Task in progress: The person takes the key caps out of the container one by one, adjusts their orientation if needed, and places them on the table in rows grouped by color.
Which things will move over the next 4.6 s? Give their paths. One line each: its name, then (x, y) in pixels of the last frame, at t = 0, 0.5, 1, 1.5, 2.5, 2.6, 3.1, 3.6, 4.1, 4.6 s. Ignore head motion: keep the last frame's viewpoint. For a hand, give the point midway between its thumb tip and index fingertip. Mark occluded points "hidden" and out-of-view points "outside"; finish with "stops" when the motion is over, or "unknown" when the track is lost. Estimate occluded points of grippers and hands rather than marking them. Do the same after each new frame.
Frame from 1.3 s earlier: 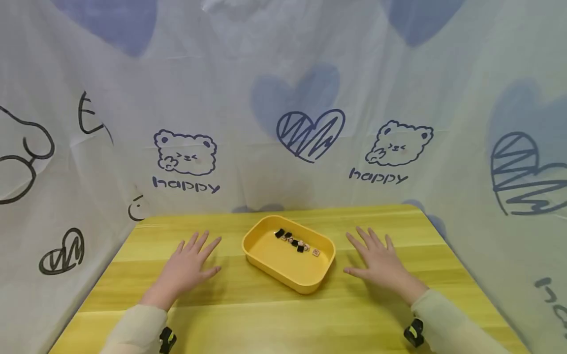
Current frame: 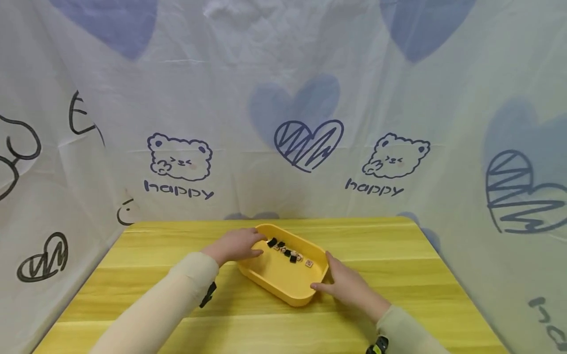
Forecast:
yellow plastic container: (283, 265) (280, 264) (280, 265) (279, 265) (273, 257) stops
black key cap: (293, 260) (293, 260) (290, 258) (289, 259) (282, 258) (279, 258) (275, 260) (272, 271) (268, 290) (270, 301)
left hand: (265, 243) (278, 242) (288, 256) (286, 257) (280, 257) (278, 258) (277, 258) (274, 270) (270, 286) (271, 298)
right hand: (315, 262) (314, 262) (312, 264) (312, 263) (308, 254) stops

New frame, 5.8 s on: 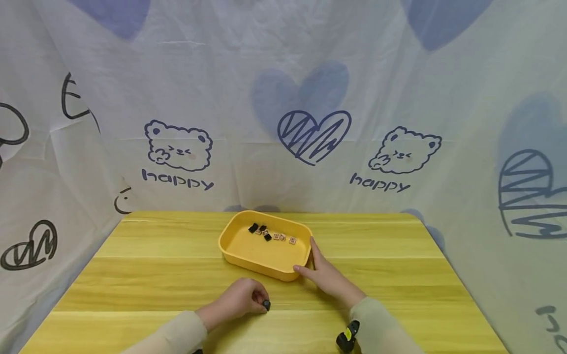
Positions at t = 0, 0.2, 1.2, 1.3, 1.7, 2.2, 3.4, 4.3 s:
black key cap: (268, 237) (268, 237) (268, 237) (268, 237) (268, 237) (267, 238) (265, 252) (265, 258)
left hand: (267, 301) (267, 301) (268, 248) (268, 247) (266, 240) (268, 242) (266, 253) (265, 256)

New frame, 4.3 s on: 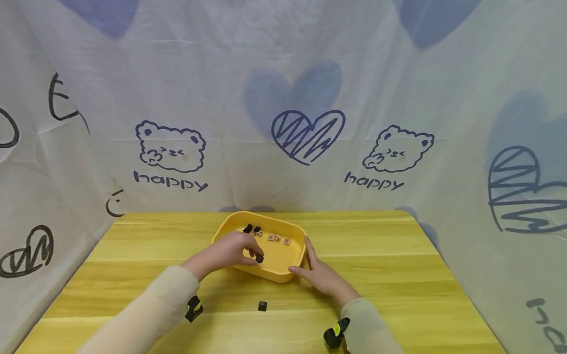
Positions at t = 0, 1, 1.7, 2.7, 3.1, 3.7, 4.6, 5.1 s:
black key cap: (260, 259) (251, 291) (253, 302) stops
left hand: (260, 256) (252, 286) (253, 297) (255, 295) (256, 266) (258, 241) (259, 233) (258, 235)

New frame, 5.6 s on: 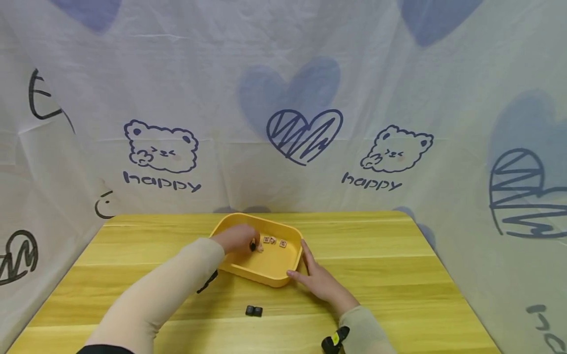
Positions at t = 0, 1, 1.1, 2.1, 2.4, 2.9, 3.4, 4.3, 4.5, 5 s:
black key cap: (252, 246) (244, 241) (244, 240) (240, 277) (241, 294) (240, 306) stops
left hand: (254, 246) (246, 244) (246, 243) (242, 273) (242, 289) (243, 301) (243, 304) (247, 274) (249, 262) (247, 242)

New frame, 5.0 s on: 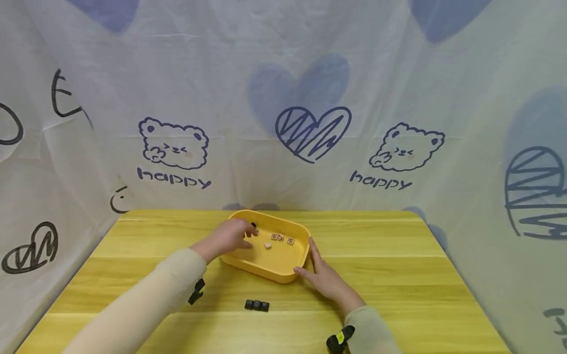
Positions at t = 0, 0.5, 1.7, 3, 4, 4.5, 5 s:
black key cap: (253, 225) (251, 228) (252, 244) (256, 253) (238, 291) (238, 300) (241, 302)
pink key cap: (255, 233) (255, 233) (260, 240) (270, 249) stops
left hand: (254, 238) (253, 233) (255, 243) (260, 253) (239, 287) (239, 296) (240, 297)

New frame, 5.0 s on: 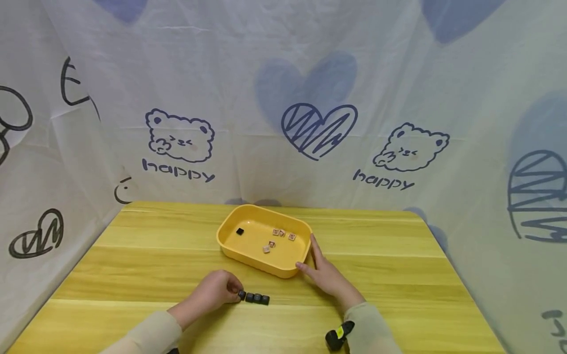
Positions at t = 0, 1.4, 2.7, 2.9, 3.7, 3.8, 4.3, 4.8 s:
black key cap: (240, 231) (240, 231) hidden hidden (247, 245) (249, 241) (249, 242) (244, 262)
left hand: (242, 290) (247, 255) (247, 231) (247, 233) (250, 243) (252, 242) (254, 243) (250, 260)

